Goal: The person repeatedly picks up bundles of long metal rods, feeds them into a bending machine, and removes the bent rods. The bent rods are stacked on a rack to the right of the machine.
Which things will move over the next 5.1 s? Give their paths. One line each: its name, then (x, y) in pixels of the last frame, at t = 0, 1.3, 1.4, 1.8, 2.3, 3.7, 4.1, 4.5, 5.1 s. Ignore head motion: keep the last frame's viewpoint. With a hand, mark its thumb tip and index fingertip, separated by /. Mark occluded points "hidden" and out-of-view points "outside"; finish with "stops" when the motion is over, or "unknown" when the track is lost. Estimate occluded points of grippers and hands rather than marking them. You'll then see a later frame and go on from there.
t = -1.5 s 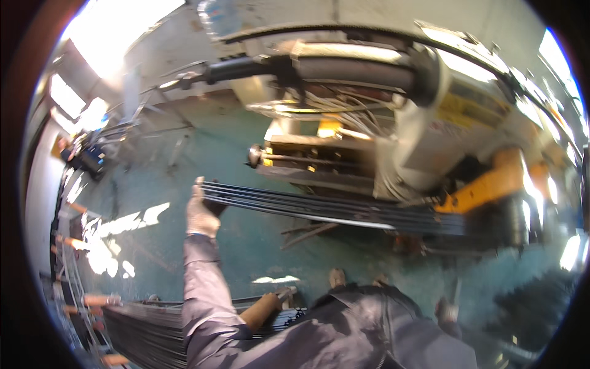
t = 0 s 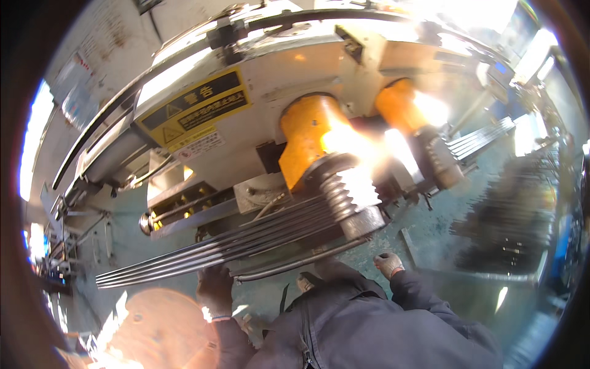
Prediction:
bundle of long dark metal rods: (309, 221) (338, 188) (338, 189) (345, 186) (277, 190) (279, 198) (273, 193) (279, 196) (279, 196)
left hand: (231, 279)/(229, 275) (63, 187)/(70, 164) (60, 177)/(67, 153) (199, 24)/(186, 20) (321, 11)/(308, 4) outside (268, 2)/outside (257, 7)/outside (310, 1)/outside
right hand: (374, 257)/(376, 258) (389, 159)/(385, 153) (387, 158)/(385, 152) (382, 164)/(382, 153) (376, 168)/(377, 152) (387, 161)/(381, 155) (384, 170)/(380, 162) (387, 170)/(379, 165) (382, 173)/(377, 164)

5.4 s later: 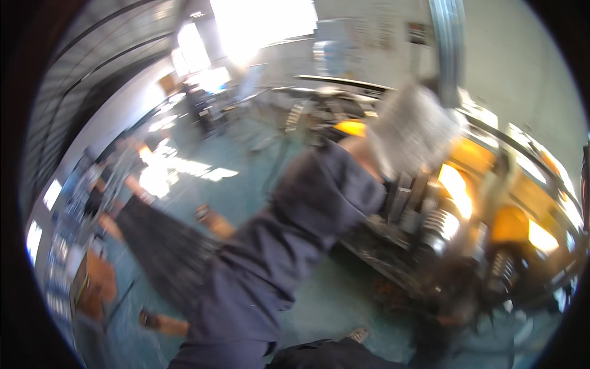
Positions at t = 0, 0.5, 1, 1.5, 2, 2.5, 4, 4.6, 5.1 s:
bundle of long dark metal rods: (449, 88) (279, 337) (175, 365) hidden hidden hidden hidden hidden hidden
bundle of long dark metal rods: hidden hidden hidden hidden hidden hidden (183, 274) (217, 313) (313, 322)
left hand: (449, 135)/(455, 126) (166, 303)/(158, 297) outside unknown
right hand: (450, 278)/(453, 272) (352, 281)/(357, 274) (194, 315)/(200, 311) unknown

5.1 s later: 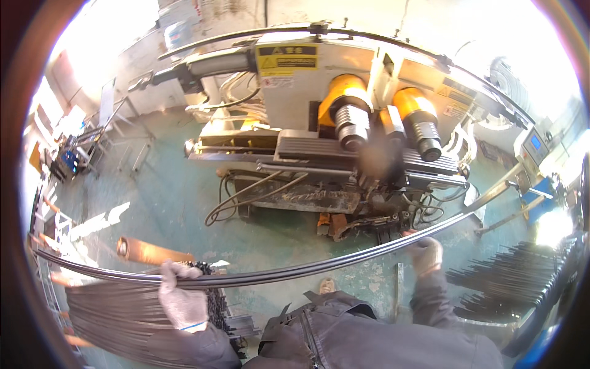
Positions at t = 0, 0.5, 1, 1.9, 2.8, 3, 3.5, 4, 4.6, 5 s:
bundle of long dark metal rods: (300, 271) (327, 204) (340, 158) (367, 165) (295, 154) (283, 160) (291, 167) (327, 155) stops
left hand: (163, 267)/(170, 264) (157, 184)/(164, 180) (220, 138)/(228, 141) (228, 143)/(238, 142) (198, 147)/(207, 144) (155, 149)/(163, 146) (136, 146)/(143, 145) (156, 187)/(163, 185) (223, 206)/(225, 200) (244, 220)/(244, 218)
right hand: (423, 235)/(424, 228) (434, 197)/(428, 197) (402, 161)/(397, 159) (396, 175)/(388, 177) (365, 219)/(363, 226) (353, 244)/(355, 246) (340, 260)/(339, 264) (339, 231)/(336, 239) (360, 237)/(359, 244) (351, 235)/(353, 230)

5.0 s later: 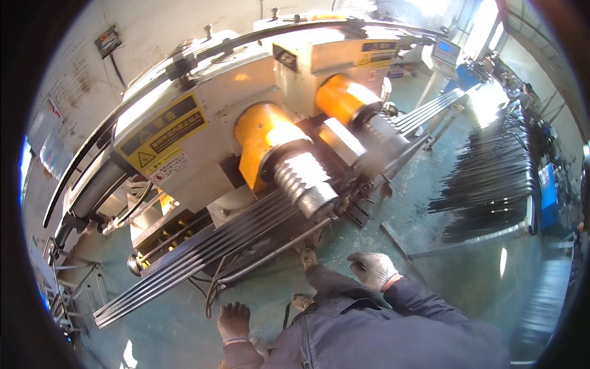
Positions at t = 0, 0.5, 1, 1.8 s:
bundle of long dark metal rods: (281, 210) (281, 210) (281, 210) (255, 189)
left hand: (243, 310)/(241, 308) (241, 308)/(241, 307) (191, 295)/(198, 289) (230, 2)/outside
right hand: (355, 266)/(351, 258) (408, 349)/(395, 366) (406, 214)/(404, 207) (338, 158)/(337, 141)

